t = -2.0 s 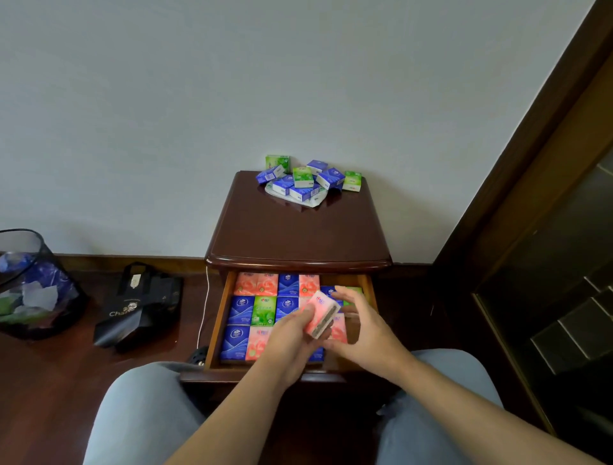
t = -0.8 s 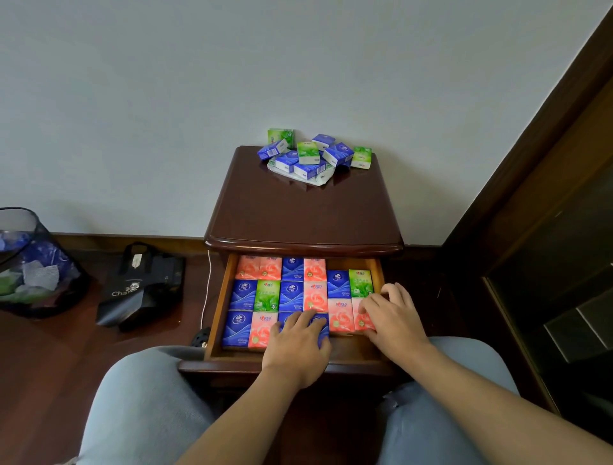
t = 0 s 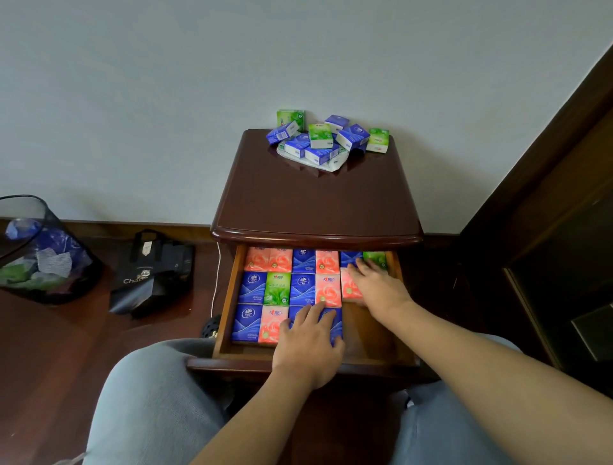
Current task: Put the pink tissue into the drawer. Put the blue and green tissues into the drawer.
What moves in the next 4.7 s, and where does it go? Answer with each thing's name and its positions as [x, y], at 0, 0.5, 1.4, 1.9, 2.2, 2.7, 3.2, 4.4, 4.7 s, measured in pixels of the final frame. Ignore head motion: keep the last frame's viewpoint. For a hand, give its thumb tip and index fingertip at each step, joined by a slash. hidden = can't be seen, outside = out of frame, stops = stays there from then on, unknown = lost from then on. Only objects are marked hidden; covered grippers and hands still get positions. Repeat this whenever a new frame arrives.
pink tissue pack: [378, 290] [377, 278] [374, 259] stops
pink tissue pack: [351, 286] [352, 279] [350, 264] stops
green tissue pack: [321, 135] [321, 135] [321, 135] [321, 135] [321, 135] [321, 135] [320, 134] [368, 293] [360, 301]
blue tissue pack: [282, 132] [282, 132] [282, 132] [282, 132] [282, 132] [282, 132] [287, 137] [307, 312] [297, 296]
left hand: [342, 332]/[333, 305] [340, 333]/[331, 300] [341, 334]/[336, 301] [309, 219]/[296, 196] [307, 198]/[293, 175] [286, 156]/[271, 136] [291, 137]/[280, 135] [328, 313]/[301, 285] [320, 314]/[293, 280]
right hand: [359, 296]/[350, 261] [352, 297]/[360, 289] [358, 277]/[358, 271] [355, 204]/[360, 195] [327, 179]/[345, 159] [307, 150]/[310, 137] [312, 152]/[313, 139] [359, 309]/[372, 293] [350, 307]/[367, 296]

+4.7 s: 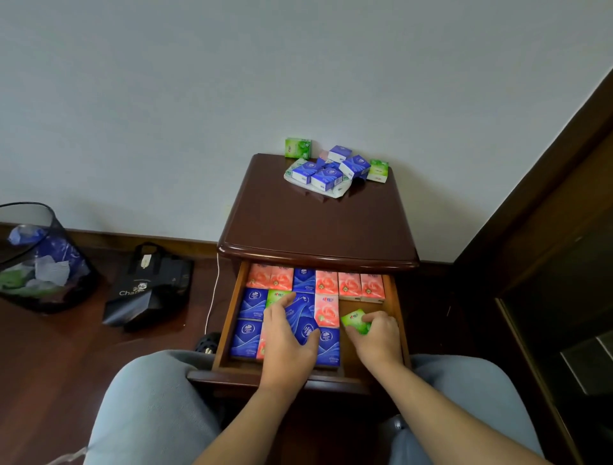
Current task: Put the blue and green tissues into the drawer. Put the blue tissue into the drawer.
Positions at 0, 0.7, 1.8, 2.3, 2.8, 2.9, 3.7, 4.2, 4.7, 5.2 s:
blue tissue pack: [298, 312] [302, 319] [319, 312] [378, 318] [373, 317] [372, 315] stops
blue tissue pack: [327, 178] [327, 178] [327, 178] [327, 178] [327, 178] [327, 178] [327, 178] [327, 178] [325, 180] [339, 216]
left hand: [319, 331]/[295, 296] [313, 320]/[302, 299] [319, 309]/[302, 304] [350, 326]/[346, 311] [344, 322]/[357, 301] [345, 321]/[358, 302] [332, 252]/[330, 241] [304, 220]/[287, 201] [305, 219]/[288, 202] [308, 201]/[290, 179]
right hand: [347, 327]/[364, 317] [354, 313]/[366, 310] [337, 326]/[341, 294] [366, 336]/[378, 307] [368, 328]/[376, 304] [369, 324]/[375, 303] [363, 260]/[366, 262] [324, 192]/[341, 177] [318, 187]/[340, 168] [336, 212]/[354, 202]

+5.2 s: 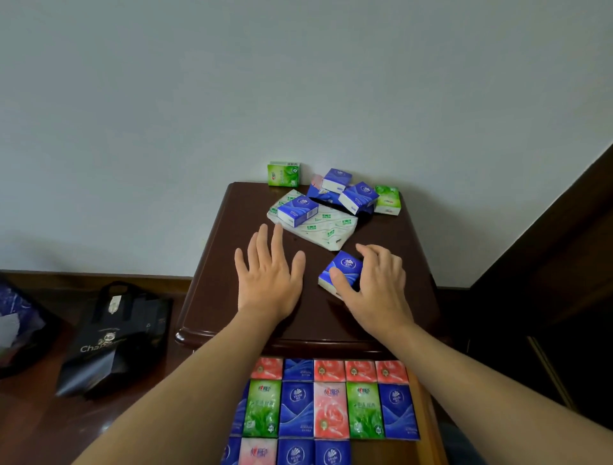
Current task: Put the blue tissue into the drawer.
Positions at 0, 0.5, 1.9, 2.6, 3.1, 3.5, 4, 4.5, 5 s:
blue tissue pack: [341, 272] [334, 272] outside outside outside stops
blue tissue pack: [298, 211] [303, 208] outside outside outside outside outside outside outside
left hand: [298, 254]/[274, 223] [305, 219]/[295, 206] [327, 464]/[306, 442] outside/[306, 441] [339, 448]/[331, 420] outside/[358, 437] outside/[360, 456] outside/[364, 457] [335, 324]/[329, 323]
right hand: [337, 271]/[359, 249] [330, 271]/[344, 257] outside/[391, 442] [372, 457]/[388, 453] outside/[352, 434] outside/[404, 423] outside/[402, 428] outside/[403, 449] [396, 339]/[407, 329]

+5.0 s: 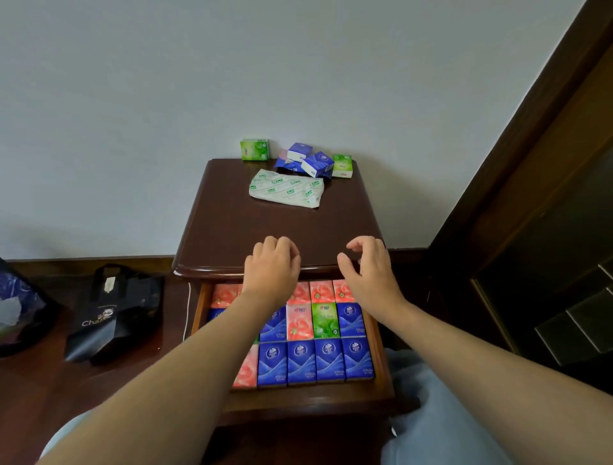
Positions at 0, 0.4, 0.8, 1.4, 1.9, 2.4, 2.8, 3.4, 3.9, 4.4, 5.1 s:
blue tissue pack: [317, 164] [317, 164] [317, 164] [319, 165] [320, 165] [313, 189] [312, 189] [327, 186] [279, 309] [235, 311] [220, 304]
blue tissue pack: [299, 151] [299, 151] [299, 151] [299, 151] [299, 151] [299, 151] [307, 150] [264, 193] [207, 315] [179, 337] [183, 336]
left hand: [295, 252]/[292, 253] [285, 224]/[277, 225] [283, 212]/[279, 211] [285, 211]/[282, 194] [286, 211]/[283, 196] [276, 191]/[274, 175] [314, 152]/[298, 137] [276, 205]/[253, 158] [237, 320]/[206, 296] [180, 336]/[171, 321] [184, 333]/[162, 318]
right hand: [340, 257]/[349, 250] [317, 193]/[340, 183] [305, 167]/[332, 152] [315, 170]/[333, 156] [308, 167]/[329, 155] [302, 196]/[312, 181] [305, 197]/[313, 179] [317, 195]/[327, 178] [265, 313]/[282, 296] [235, 307]/[245, 302] [231, 297]/[236, 300]

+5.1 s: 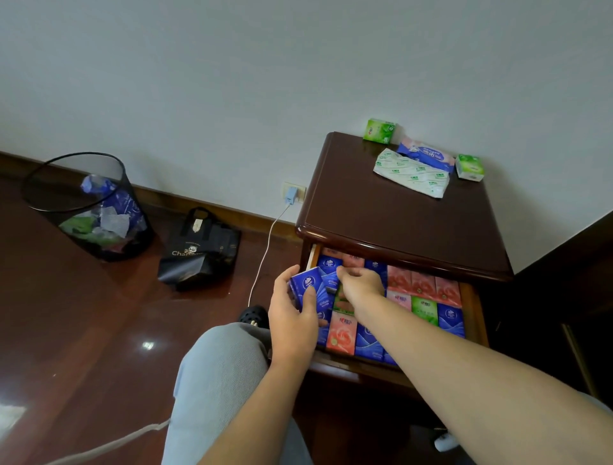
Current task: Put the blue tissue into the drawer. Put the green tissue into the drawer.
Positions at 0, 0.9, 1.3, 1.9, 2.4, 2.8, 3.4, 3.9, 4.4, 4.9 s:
blue tissue pack: [309, 288] [361, 279] [351, 277] [351, 277] hidden hidden hidden [352, 276] stops
green tissue pack: [469, 167] [469, 167] [469, 167] [469, 167] [469, 167] [469, 167] [472, 163] [429, 162] [426, 155] [430, 151]
left hand: [312, 285]/[296, 265] [343, 306]/[342, 269] [339, 306]/[337, 267] [339, 306]/[338, 265] [376, 242]/[369, 243] [406, 226]/[384, 199] [423, 198]/[415, 164] [379, 167]/[367, 149] [385, 140]/[387, 116] [386, 139]/[383, 129]
right hand: [340, 265]/[341, 270] [366, 279]/[374, 274] [354, 276]/[366, 268] [354, 277]/[367, 269] [429, 241]/[428, 257] [453, 219]/[482, 199] [462, 170]/[487, 163] [419, 181]/[420, 164] [415, 185]/[418, 165] [414, 186]/[418, 164]

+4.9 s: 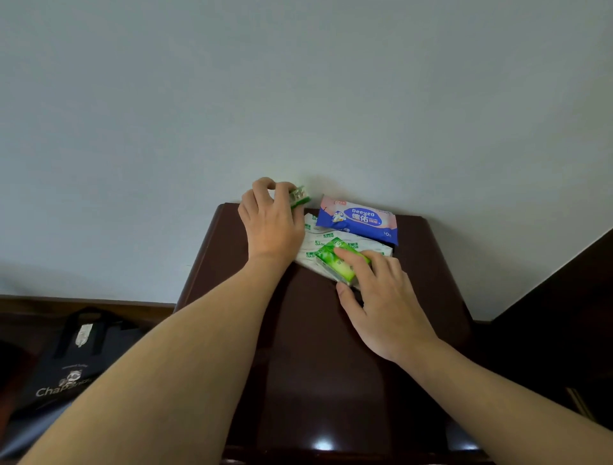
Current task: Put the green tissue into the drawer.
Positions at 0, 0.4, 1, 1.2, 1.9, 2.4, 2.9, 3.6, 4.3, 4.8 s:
green tissue pack: [341, 261] [338, 310] hidden hidden hidden hidden hidden hidden hidden hidden
green tissue pack: [295, 197] [234, 306] outside outside outside outside outside outside outside outside
left hand: [294, 210]/[288, 195] [234, 309]/[219, 301] outside outside outside outside outside outside outside outside
right hand: [342, 284]/[343, 248] [337, 308]/[333, 274] outside outside outside outside outside outside outside outside

